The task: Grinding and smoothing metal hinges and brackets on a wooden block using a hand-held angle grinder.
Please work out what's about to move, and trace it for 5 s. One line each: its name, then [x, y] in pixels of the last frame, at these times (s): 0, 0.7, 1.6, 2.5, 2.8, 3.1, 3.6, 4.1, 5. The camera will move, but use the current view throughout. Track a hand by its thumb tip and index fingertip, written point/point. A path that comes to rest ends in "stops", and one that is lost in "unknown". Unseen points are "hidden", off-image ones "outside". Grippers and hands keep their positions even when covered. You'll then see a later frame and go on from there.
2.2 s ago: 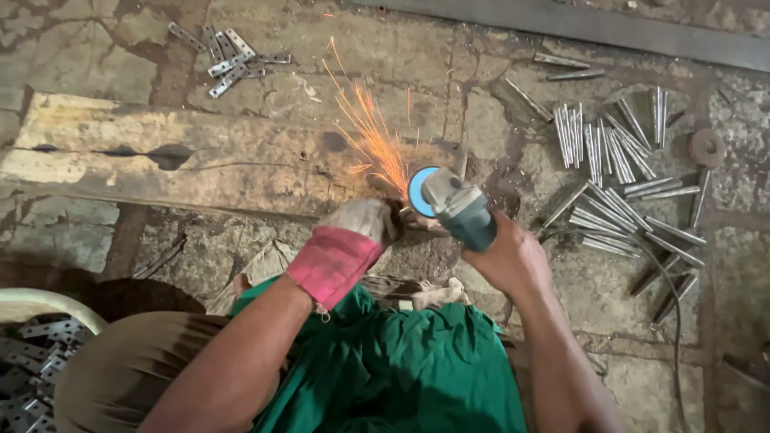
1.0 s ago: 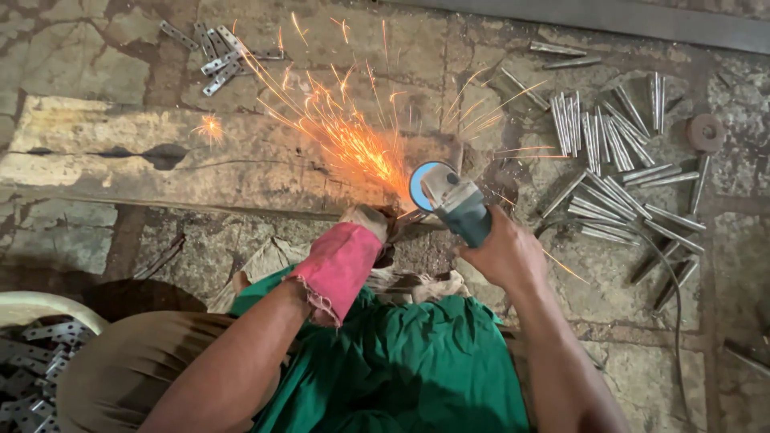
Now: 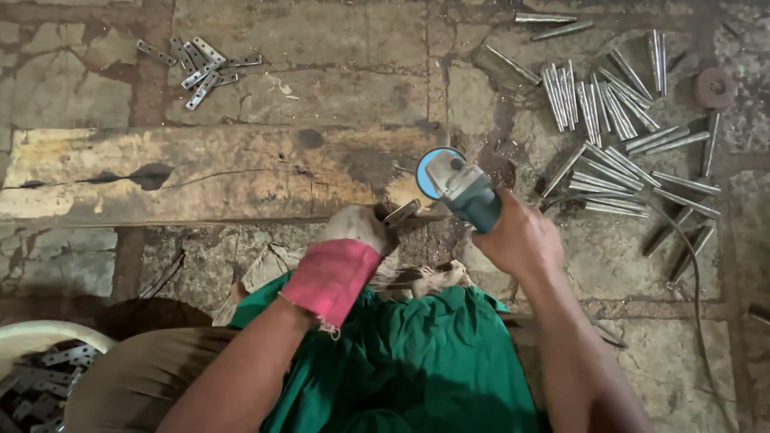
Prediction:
angle grinder with blue disc: [464, 192] [458, 207] [449, 212] [458, 223] [458, 230] [453, 223] [480, 229] [477, 232] [476, 235]
metal hinge with holes: [401, 213] [403, 219] [398, 223] [382, 231] [381, 232] [386, 233] [375, 225] [388, 223] [381, 227]
left hand: [376, 236]/[374, 239] [385, 232]/[390, 242] [379, 246]/[371, 243] [363, 270]/[356, 283] [356, 281]/[354, 286] [365, 281]/[361, 289] [351, 253]/[349, 252] [354, 279]/[356, 281] [355, 261]/[356, 257]
right hand: [475, 237]/[495, 192] [474, 251]/[490, 196] [467, 253]/[479, 205] [470, 267]/[490, 215] [467, 272]/[482, 224] [463, 265]/[481, 213] [484, 270]/[497, 230] [486, 275]/[500, 237] [490, 276]/[501, 227]

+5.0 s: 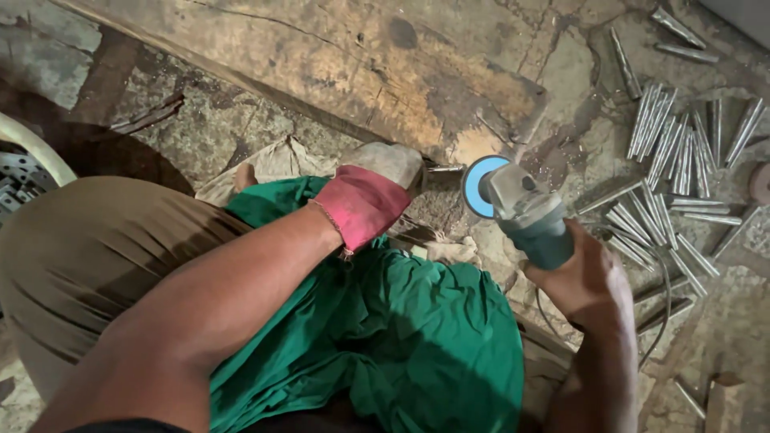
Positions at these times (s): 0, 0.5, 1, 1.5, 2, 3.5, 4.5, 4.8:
angle grinder with blue disc: [531, 221] [529, 215] [538, 203] [538, 210] [539, 211] [572, 166] [601, 179] [599, 178]
metal hinge with holes: [442, 168] [441, 167] [448, 160] [451, 165] [458, 156] [447, 98] [416, 71] [405, 73]
left hand: [398, 193]/[397, 188] [398, 190]/[397, 187] [390, 206]/[386, 205] [405, 174]/[408, 168] [419, 172]/[420, 165] [458, 140]/[459, 143] [414, 73]/[422, 59] [361, 67]/[359, 55]
right hand: [529, 267]/[557, 224] [521, 263]/[552, 222] [523, 250]/[555, 212] [530, 256]/[559, 217] [527, 258]/[555, 219] [540, 199]/[564, 179] [558, 202]/[582, 180] [555, 200]/[579, 180]

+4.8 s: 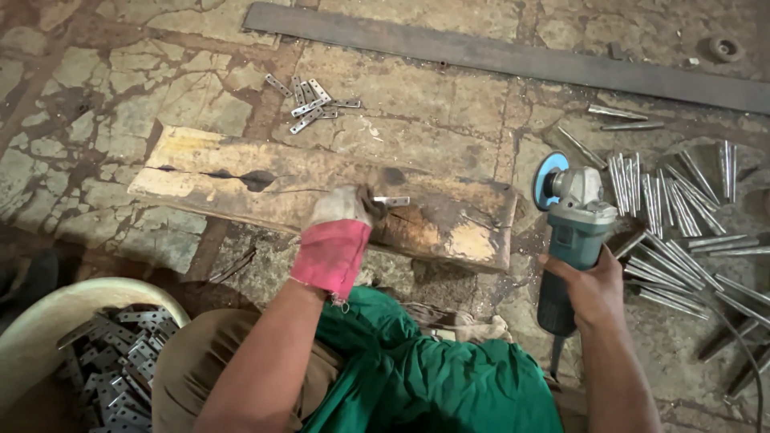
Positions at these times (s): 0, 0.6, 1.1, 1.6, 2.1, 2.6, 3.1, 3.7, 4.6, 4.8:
angle grinder with blue disc: [575, 233] [562, 239] [527, 249] [525, 278] [523, 278] [523, 282] [527, 266] [525, 270] [565, 233] [585, 231]
metal hinge with holes: [390, 201] [439, 258] [454, 264] [451, 263] [452, 260] [453, 265] [450, 270] [455, 268] [423, 217] [423, 217]
left hand: [360, 205]/[359, 199] [417, 275]/[418, 275] [434, 283]/[425, 285] [423, 287]/[422, 277] [436, 279]/[431, 282] [440, 282]/[434, 285] [417, 302]/[416, 303] [416, 303]/[423, 295] [387, 209]/[383, 190] [318, 191]/[371, 143]
right hand: [545, 261]/[563, 240] [544, 274]/[577, 244] [533, 291]/[562, 251] [534, 320]/[561, 277] [531, 319]/[553, 281] [531, 324]/[551, 293] [532, 310]/[557, 271] [534, 315]/[558, 267] [541, 266]/[569, 245] [562, 258]/[579, 237]

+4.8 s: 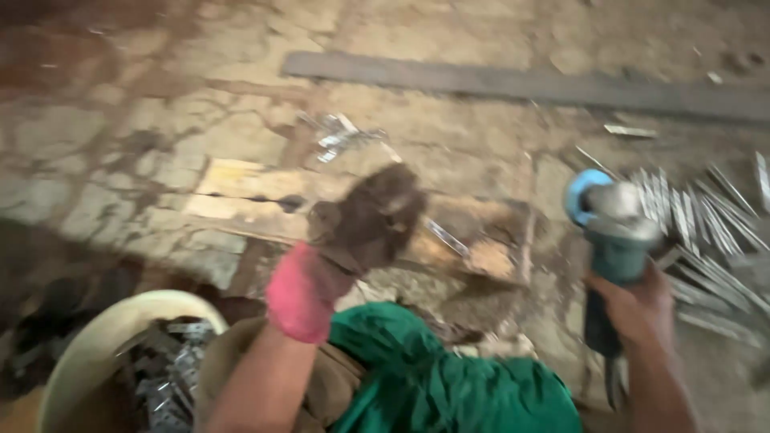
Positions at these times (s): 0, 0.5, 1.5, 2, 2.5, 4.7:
angle grinder with blue disc: [616, 247] [650, 258] [677, 259] [673, 260] [680, 260] hidden
metal hinge with holes: [448, 238] [448, 238] [448, 238] [461, 271] hidden hidden
left hand: [342, 207]/[390, 166] [343, 252]/[377, 177] [414, 259]/[414, 193] [443, 268]/[444, 259] [346, 164]/[337, 138] [171, 254]/[170, 260]
right hand: [592, 275]/[610, 254] [622, 264]/[626, 264] [641, 261]/[660, 252] [641, 265]/[665, 252] [652, 263]/[667, 253] unknown

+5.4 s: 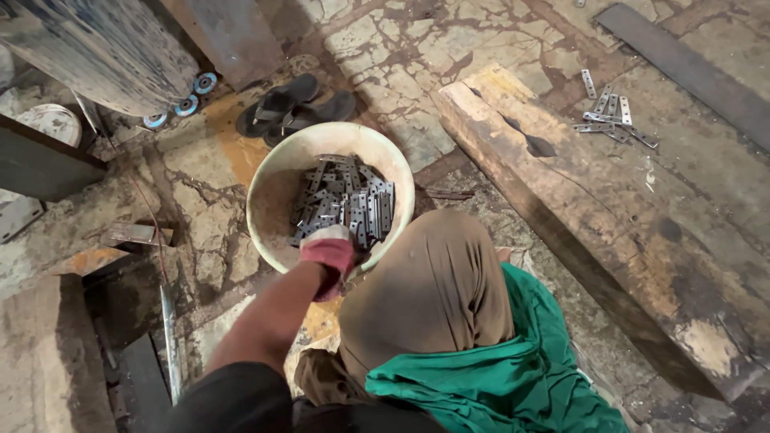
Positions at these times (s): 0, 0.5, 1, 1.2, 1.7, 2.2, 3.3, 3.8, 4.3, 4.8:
angle grinder with blue disc: hidden hidden outside outside outside [763, 389] [732, 373] [711, 384] [698, 363] [716, 366]
metal hinge with holes: hidden hidden [518, 177] [553, 219] [629, 312] [642, 355] [660, 363] [652, 339] [648, 332] [657, 332]
left hand: [325, 269]/[333, 264] [344, 233]/[333, 242] [514, 201]/[504, 204] [624, 284]/[603, 284] [606, 339]/[597, 338] [533, 368]/[534, 367] [514, 361]/[526, 358] [582, 347]/[602, 343] stops

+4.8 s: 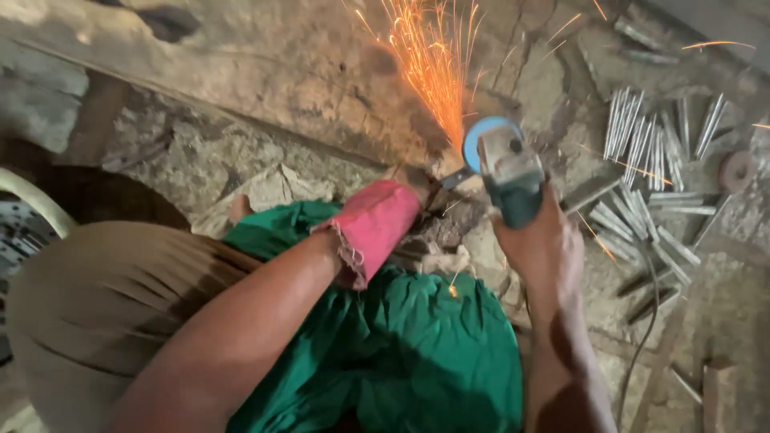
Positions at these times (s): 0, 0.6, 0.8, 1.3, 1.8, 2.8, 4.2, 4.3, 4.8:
angle grinder with blue disc: [508, 173] [495, 170] [502, 185] [490, 177] [496, 161] [503, 174] [491, 183] [482, 189] [526, 186]
metal hinge with holes: [455, 179] [450, 175] [446, 183] [448, 178] [452, 171] [455, 176] [442, 184] [437, 186] [457, 177]
left hand: [393, 233]/[410, 219] [376, 237]/[390, 227] [380, 231]/[397, 216] [373, 243]/[395, 222] [380, 238]/[399, 220] [382, 226]/[392, 221] [386, 222]/[383, 224] [391, 216]/[387, 217] [395, 215]/[399, 215]
right hand: [496, 216]/[542, 182] [479, 213]/[527, 185] [490, 229]/[533, 200] [482, 222]/[524, 195] [485, 205]/[525, 179] [491, 218]/[531, 185] [488, 230]/[524, 193] [477, 236]/[518, 196] [510, 230]/[556, 201]

